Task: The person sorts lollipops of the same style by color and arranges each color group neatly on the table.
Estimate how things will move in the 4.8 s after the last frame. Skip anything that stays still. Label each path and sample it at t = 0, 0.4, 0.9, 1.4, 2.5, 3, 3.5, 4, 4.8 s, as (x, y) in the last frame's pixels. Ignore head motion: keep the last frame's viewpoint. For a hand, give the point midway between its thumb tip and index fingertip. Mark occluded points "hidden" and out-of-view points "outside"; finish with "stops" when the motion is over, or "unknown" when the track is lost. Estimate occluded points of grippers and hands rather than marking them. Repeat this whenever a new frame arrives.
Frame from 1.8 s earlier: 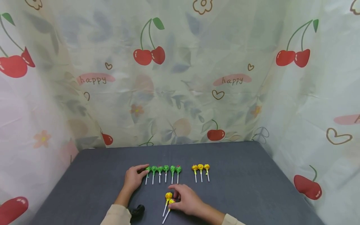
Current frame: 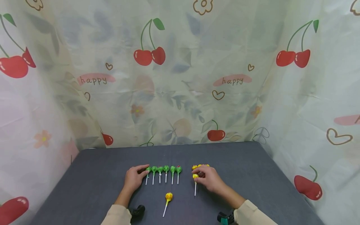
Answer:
yellow lollipop: (196, 181) (204, 174) (211, 170) stops
right hand: (193, 174) (201, 167) (208, 163) (211, 163) (210, 164) (211, 163) (210, 163) (207, 158) (187, 164)

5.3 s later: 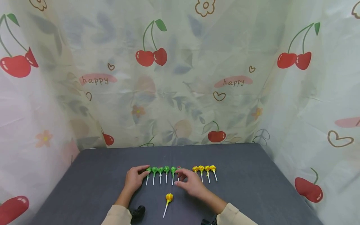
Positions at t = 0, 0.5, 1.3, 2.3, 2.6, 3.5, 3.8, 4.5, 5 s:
yellow lollipop: (168, 202) (168, 202) (169, 202) (188, 172) (197, 162) (216, 158) (219, 161) (221, 172) (219, 171)
right hand: (175, 175) (167, 186) (169, 191) (187, 165) (196, 157) (214, 151) (218, 154) (218, 165) (217, 164)

